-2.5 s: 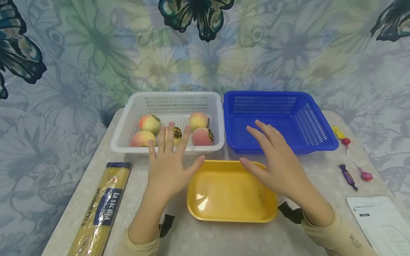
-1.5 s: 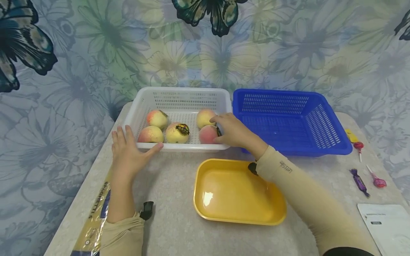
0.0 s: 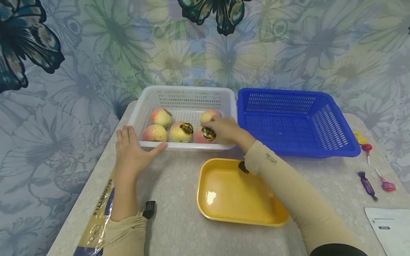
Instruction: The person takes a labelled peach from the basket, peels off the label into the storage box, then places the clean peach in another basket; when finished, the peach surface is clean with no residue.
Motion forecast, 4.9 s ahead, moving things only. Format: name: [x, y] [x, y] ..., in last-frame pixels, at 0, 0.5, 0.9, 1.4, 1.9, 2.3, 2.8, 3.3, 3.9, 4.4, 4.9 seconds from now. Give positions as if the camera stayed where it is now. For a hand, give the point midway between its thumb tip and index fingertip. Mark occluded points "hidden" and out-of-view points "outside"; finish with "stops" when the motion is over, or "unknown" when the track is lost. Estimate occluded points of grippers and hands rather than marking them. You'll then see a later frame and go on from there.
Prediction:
pink and yellow peach: [204, 135] [202, 134] [203, 134] [204, 127] [214, 126] [225, 130] [240, 139] [250, 146] [257, 153] stops
round black-yellow label with white back: [208, 133] [205, 132] [206, 131] [207, 125] [218, 124] [230, 129] [245, 138] [255, 146] [257, 154] stops
right hand: [198, 135] [196, 134] [197, 133] [197, 125] [205, 124] [217, 129] [230, 137] [241, 145] [244, 153] stops

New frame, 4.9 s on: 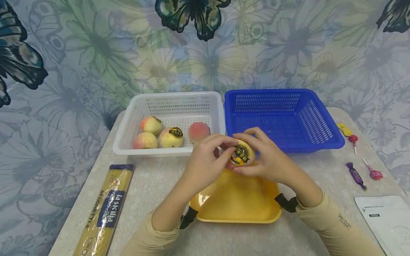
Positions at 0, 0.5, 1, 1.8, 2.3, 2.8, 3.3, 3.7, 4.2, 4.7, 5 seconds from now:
pink and yellow peach: [240, 154] [241, 154] [247, 152] [278, 153] [290, 152] [297, 153] [300, 151] stops
round black-yellow label with white back: [240, 155] [239, 154] [232, 150] [229, 163] [237, 168] [250, 173] [256, 181] [265, 173] [264, 182] [261, 189] [260, 189]
left hand: [230, 147] [232, 151] [224, 148] [226, 172] [229, 178] [239, 176] [247, 182] [257, 174] [257, 181] [253, 189] [253, 193]
right hand: [228, 155] [227, 154] [237, 151] [265, 151] [277, 151] [284, 151] [287, 150] [293, 149] [292, 149] stops

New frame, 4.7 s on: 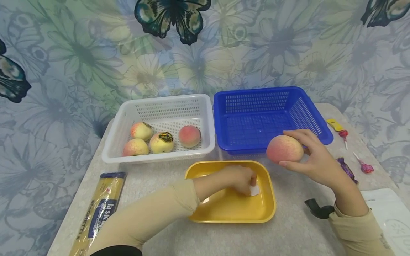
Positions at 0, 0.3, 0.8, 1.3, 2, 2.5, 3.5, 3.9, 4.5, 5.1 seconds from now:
pink and yellow peach: [285, 150] [284, 150] [289, 141] [291, 124] [284, 120] [282, 121] [276, 124] stops
left hand: [244, 190] [244, 194] [228, 139] [218, 136] [219, 137] [219, 136] [169, 133] [128, 140] [118, 147] [118, 147]
right hand: [277, 149] [276, 148] [281, 139] [284, 122] [278, 116] [276, 118] [253, 114] [216, 122] [182, 133] [177, 136]

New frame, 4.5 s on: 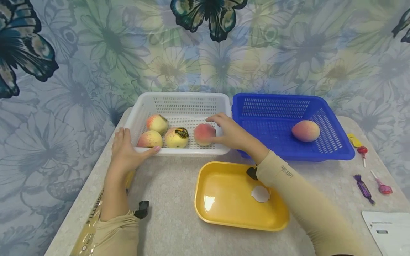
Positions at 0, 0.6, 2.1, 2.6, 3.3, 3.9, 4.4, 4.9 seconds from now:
pink and yellow peach: [205, 134] [202, 134] [195, 132] [197, 125] [200, 124] [210, 127] [220, 134] [220, 139]
round black-yellow label with white back: hidden hidden [201, 131] [205, 125] [202, 121] [211, 126] [222, 132] [222, 138]
right hand: [202, 130] [195, 133] [187, 132] [188, 125] [191, 124] [200, 128] [210, 134] [211, 140]

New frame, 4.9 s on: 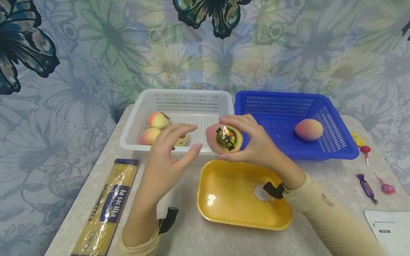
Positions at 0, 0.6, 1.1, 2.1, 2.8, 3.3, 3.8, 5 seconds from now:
pink and yellow peach: [224, 139] [228, 143] [227, 144] [229, 145] [233, 144] [246, 142] [277, 136] [296, 139]
round black-yellow label with white back: [226, 138] [228, 142] [227, 144] [229, 146] [227, 154] [230, 153] [238, 174] [248, 191]
left hand: [193, 136] [217, 138] [217, 140] [219, 142] [220, 149] [221, 149] [231, 171] [239, 192]
right hand: [215, 140] [216, 144] [216, 145] [217, 146] [220, 146] [234, 143] [265, 135] [283, 137]

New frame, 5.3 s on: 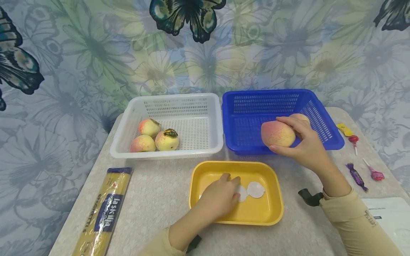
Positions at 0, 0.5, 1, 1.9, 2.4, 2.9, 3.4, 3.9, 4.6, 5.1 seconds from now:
pink and yellow peach: [278, 135] [285, 126] [280, 121] [272, 116] stops
left hand: [234, 186] [227, 147] [227, 134] [227, 135] [227, 135] [189, 131] [130, 138] [125, 143] [125, 143] unknown
right hand: [269, 135] [277, 124] [271, 119] [266, 112] [265, 113] [256, 106] [215, 113] [178, 132] [164, 134] [161, 137]

